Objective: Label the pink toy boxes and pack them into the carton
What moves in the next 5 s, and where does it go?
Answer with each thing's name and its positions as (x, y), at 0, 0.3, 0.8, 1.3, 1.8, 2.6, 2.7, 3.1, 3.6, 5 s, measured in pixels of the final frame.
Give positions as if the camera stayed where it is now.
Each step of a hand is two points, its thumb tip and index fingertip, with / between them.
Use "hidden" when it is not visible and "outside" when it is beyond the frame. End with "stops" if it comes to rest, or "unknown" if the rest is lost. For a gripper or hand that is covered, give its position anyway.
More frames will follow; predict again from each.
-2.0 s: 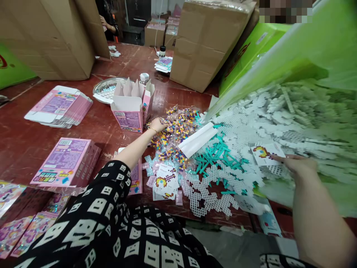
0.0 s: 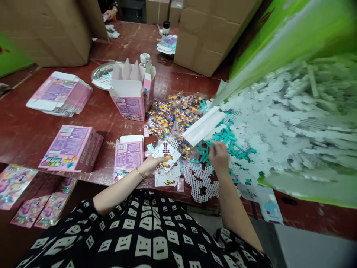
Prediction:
pink toy box: (128, 159) (128, 159) (122, 167) (124, 179) (126, 178) (139, 183) (139, 185) (118, 174) (63, 146) (63, 146)
pattern card with pegboard and kit parts: (167, 153) (160, 151) (140, 140) (128, 151) hidden hidden hidden hidden hidden hidden
left hand: (170, 159)/(170, 152) (166, 158)/(166, 149) (131, 153)/(124, 141) (127, 163)/(126, 158) (128, 163)/(124, 163) (136, 158)/(136, 160) (137, 159)/(136, 162) (105, 158)/(101, 155) (63, 134)/(49, 129) (154, 146)/(152, 142)
right hand: (210, 146)/(208, 143) (175, 148)/(173, 144) (141, 135)/(144, 132) (131, 148)/(134, 146) (135, 162)/(140, 160) (152, 159)/(151, 158) (153, 160)/(151, 159) (160, 157)/(160, 147) (160, 162)/(160, 163) (165, 170)/(171, 156)

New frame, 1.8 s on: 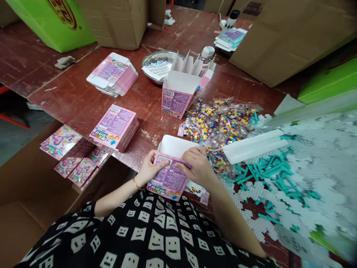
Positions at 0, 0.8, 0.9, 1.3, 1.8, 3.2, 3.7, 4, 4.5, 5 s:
pink toy box: (168, 176) (175, 184) (175, 186) (158, 168) (111, 124) stops
pattern card with pegboard and kit parts: hidden hidden hidden hidden hidden (196, 172) (252, 167) (327, 193) (331, 156) (192, 149)
small bag of colorful beads: hidden hidden hidden hidden hidden (193, 148) (187, 148) (190, 149) (200, 149) hidden
left hand: (168, 160)/(160, 158) (176, 158)/(173, 159) (176, 158)/(173, 161) (150, 149)/(143, 143) (115, 113)/(103, 105) (195, 150)/(190, 144) (187, 155)/(183, 146) (191, 154)/(187, 146) (198, 156)/(195, 146) (195, 155)/(189, 148)
right hand: (177, 162)/(180, 161) (192, 164)/(189, 162) (192, 165)/(188, 162) (200, 164)/(201, 154) (194, 168)/(191, 168) (193, 176)/(204, 165) (255, 168)/(255, 171) (329, 187)/(353, 198) (309, 155)/(307, 149) (248, 163)/(253, 164)

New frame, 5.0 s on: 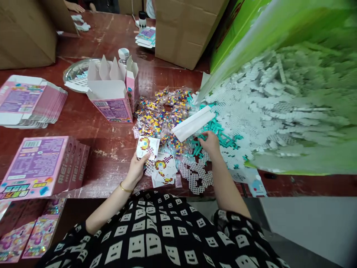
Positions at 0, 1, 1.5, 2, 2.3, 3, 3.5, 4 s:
pink toy box: (112, 106) (112, 106) (112, 106) (122, 121) (130, 145) (144, 188) (143, 190) (147, 199)
pattern card with pegboard and kit parts: (148, 148) (143, 142) (152, 141) (160, 132) (139, 122) hidden hidden hidden
left hand: (150, 153)/(146, 148) (150, 147)/(142, 143) (140, 143)/(129, 125) (120, 125)/(108, 124) (128, 157)/(117, 149) (136, 173)/(131, 165) (130, 168)/(125, 169) (133, 163)/(132, 170)
right hand: (195, 137)/(199, 136) (153, 157)/(151, 157) (151, 141)/(154, 129) (157, 122)/(164, 111) (124, 123)/(134, 107) (147, 166)/(151, 167) (148, 167)/(148, 159) (147, 166)/(146, 164)

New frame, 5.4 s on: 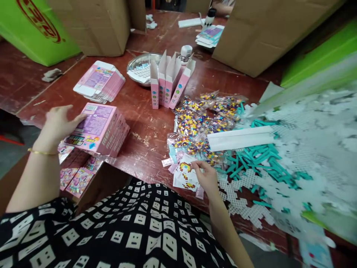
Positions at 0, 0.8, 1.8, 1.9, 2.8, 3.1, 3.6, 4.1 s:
pattern card with pegboard and kit parts: hidden hidden (228, 148) (250, 147) (202, 173) (197, 148) (202, 149) (197, 144)
small bag of colorful beads: hidden (189, 136) (166, 151) (166, 150) (188, 165) hidden hidden hidden
left hand: (91, 112)/(71, 107) (195, 146)/(188, 133) (167, 149)/(164, 149) (167, 149)/(165, 148) (192, 171)/(194, 166) (186, 151)/(186, 148) (200, 156)/(197, 151) (195, 149)/(191, 144)
right hand: (193, 160)/(190, 163) (200, 135)/(193, 134) (241, 153)/(239, 152) (258, 151)/(255, 151) (201, 165)/(201, 169) (203, 148)/(205, 148) (253, 150)/(256, 153) (218, 160)/(216, 160)

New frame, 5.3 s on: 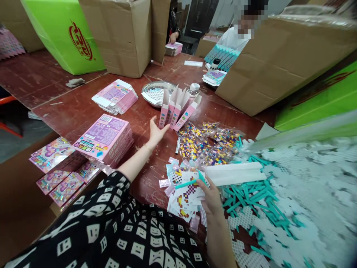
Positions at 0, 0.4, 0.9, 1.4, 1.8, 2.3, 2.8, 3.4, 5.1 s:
pink toy box: (164, 112) (151, 121) (160, 198) (164, 198) (166, 207) (169, 204) (163, 204) (167, 208) (98, 128)
pattern card with pegboard and kit parts: (189, 183) (210, 197) (189, 175) (188, 175) (180, 174) hidden hidden hidden hidden
left hand: (169, 127)/(159, 119) (150, 123)/(144, 123) (161, 196)/(160, 186) (166, 188)/(166, 184) (170, 194)/(170, 186) (175, 190)/(170, 184) (168, 180)/(165, 177) (168, 179)/(161, 166) (156, 203)/(161, 193)
right hand: (195, 179)/(197, 174) (220, 191)/(226, 184) (194, 170)/(196, 160) (196, 178)/(196, 162) (185, 174)/(184, 166) (175, 173)/(173, 166) (177, 186)/(179, 191) (187, 189)/(186, 181) (192, 189)/(189, 190)

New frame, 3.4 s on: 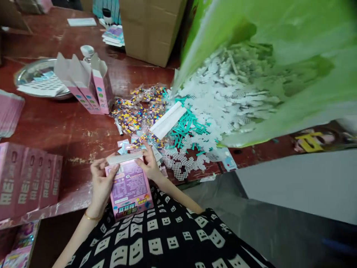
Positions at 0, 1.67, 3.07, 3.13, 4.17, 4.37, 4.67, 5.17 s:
pink toy box: (130, 186) outside stops
pattern card with pegboard and kit parts: hidden hidden hidden hidden (203, 139) (199, 117) (164, 122) (135, 134)
left hand: (119, 164)/(107, 159) (110, 195)/(112, 182) (130, 138)/(132, 139) (132, 138)/(133, 139) (134, 122)/(126, 118) (135, 124)/(128, 123) (136, 128)/(131, 125) (134, 142)/(137, 140)
right hand: (136, 159)/(135, 153) (146, 155)/(146, 156) (155, 148)/(155, 150) (155, 148)/(156, 150) (205, 134)/(204, 131) (197, 117)/(200, 114) (164, 121)/(165, 117) (137, 133)/(140, 130)

